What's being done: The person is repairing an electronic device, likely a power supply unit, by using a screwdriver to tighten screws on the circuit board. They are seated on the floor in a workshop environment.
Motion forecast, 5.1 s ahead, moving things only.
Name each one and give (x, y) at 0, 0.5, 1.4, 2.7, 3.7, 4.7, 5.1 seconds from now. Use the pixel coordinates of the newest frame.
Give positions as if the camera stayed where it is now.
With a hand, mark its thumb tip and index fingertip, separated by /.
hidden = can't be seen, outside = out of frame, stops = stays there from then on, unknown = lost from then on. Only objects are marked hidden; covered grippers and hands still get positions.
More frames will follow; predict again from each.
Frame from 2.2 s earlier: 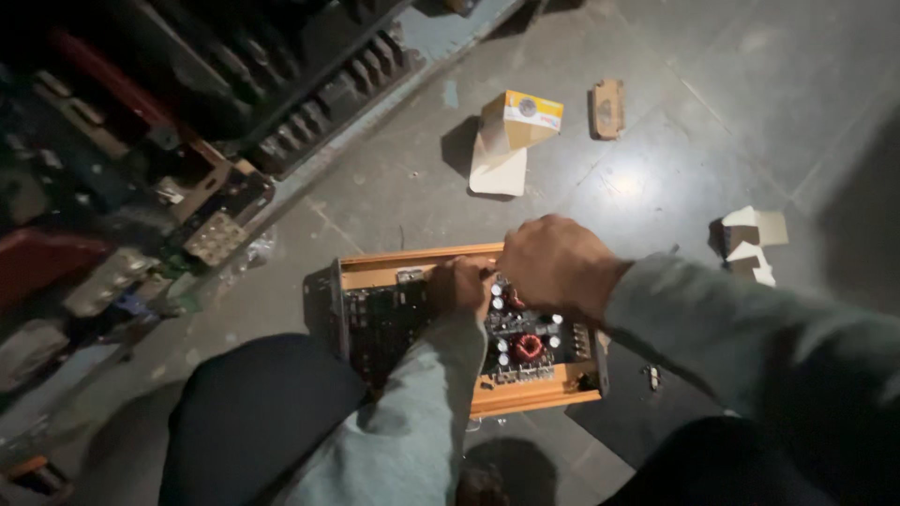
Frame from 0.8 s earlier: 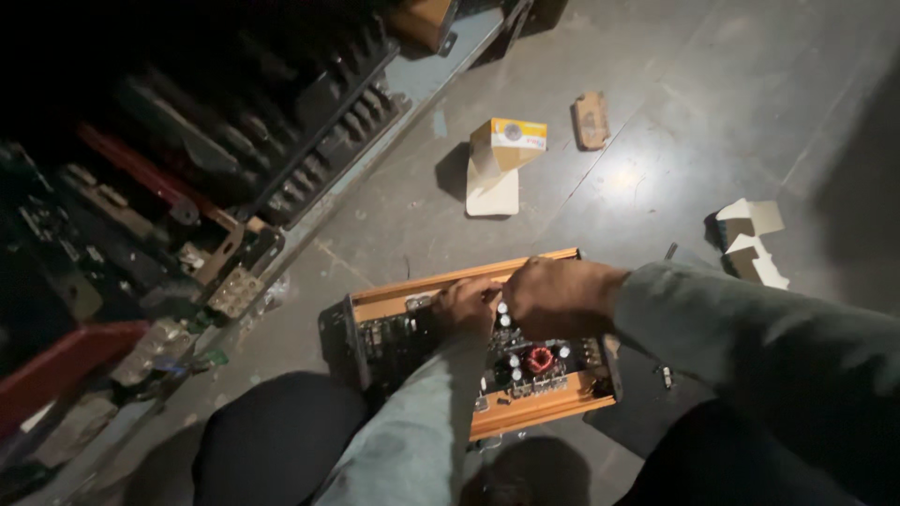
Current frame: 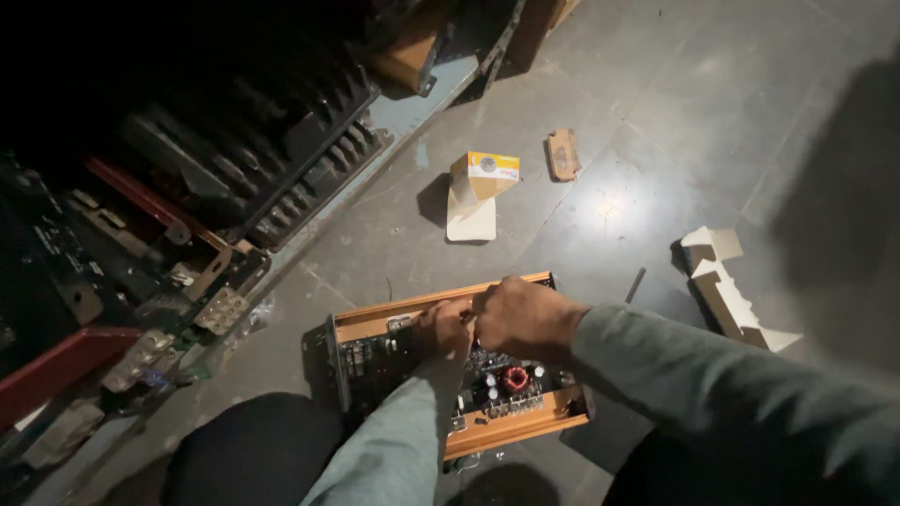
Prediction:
red-handled screwdriver: (472, 320) (488, 327) (483, 335) (489, 334) (481, 330) (492, 323) (492, 324)
right hand: (502, 331)/(503, 326) (512, 339)/(516, 329) (506, 327)/(511, 324) (523, 342)/(521, 330) (526, 333)/(523, 322) (522, 336)/(509, 316) (497, 323)/(510, 307)

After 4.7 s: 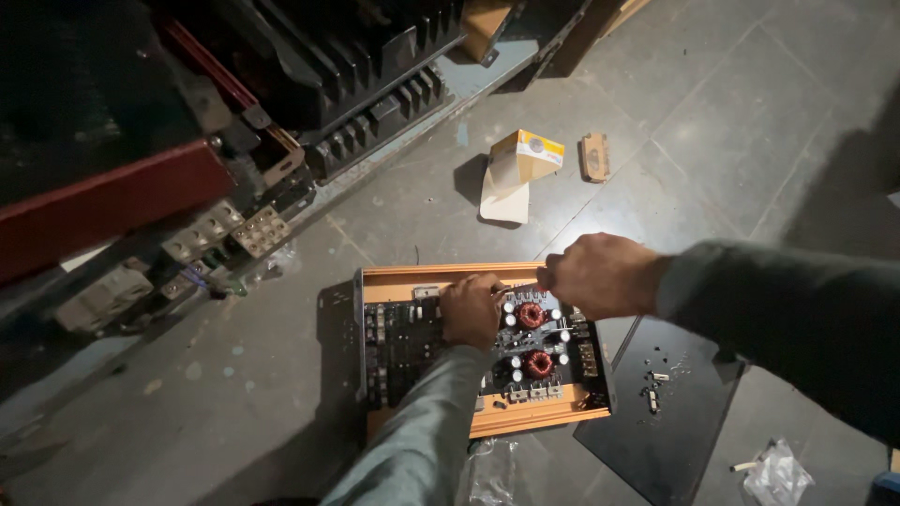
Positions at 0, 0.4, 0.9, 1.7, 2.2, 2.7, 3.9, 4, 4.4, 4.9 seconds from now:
red-handled screwdriver: (534, 284) (530, 288) (528, 282) (528, 276) (536, 273) (556, 278) (527, 262) (530, 265) stops
left hand: (501, 295)/(497, 292) (508, 298)/(501, 292) (502, 292)/(499, 288) (506, 289)/(499, 285) (504, 279)/(498, 273) (513, 292)/(504, 286) (515, 279)/(506, 270) (513, 280)/(503, 268) (511, 283)/(505, 269) (507, 285)/(503, 277)
right hand: (567, 296)/(551, 278) (538, 286)/(549, 273) (553, 287)/(553, 277) (552, 280)/(558, 272) (574, 294)/(571, 284) (559, 282)/(562, 280) (562, 261)/(548, 248) (569, 265)/(564, 258) (577, 266)/(557, 260) (549, 260)/(553, 256)

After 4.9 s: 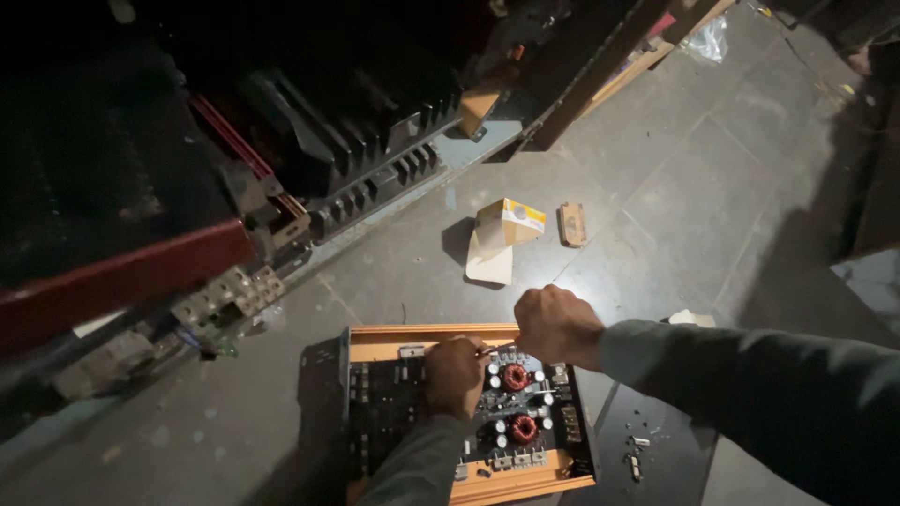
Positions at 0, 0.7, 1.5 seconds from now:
right hand: (529, 338)/(533, 333) (550, 344)/(548, 330) (535, 357)/(535, 353)

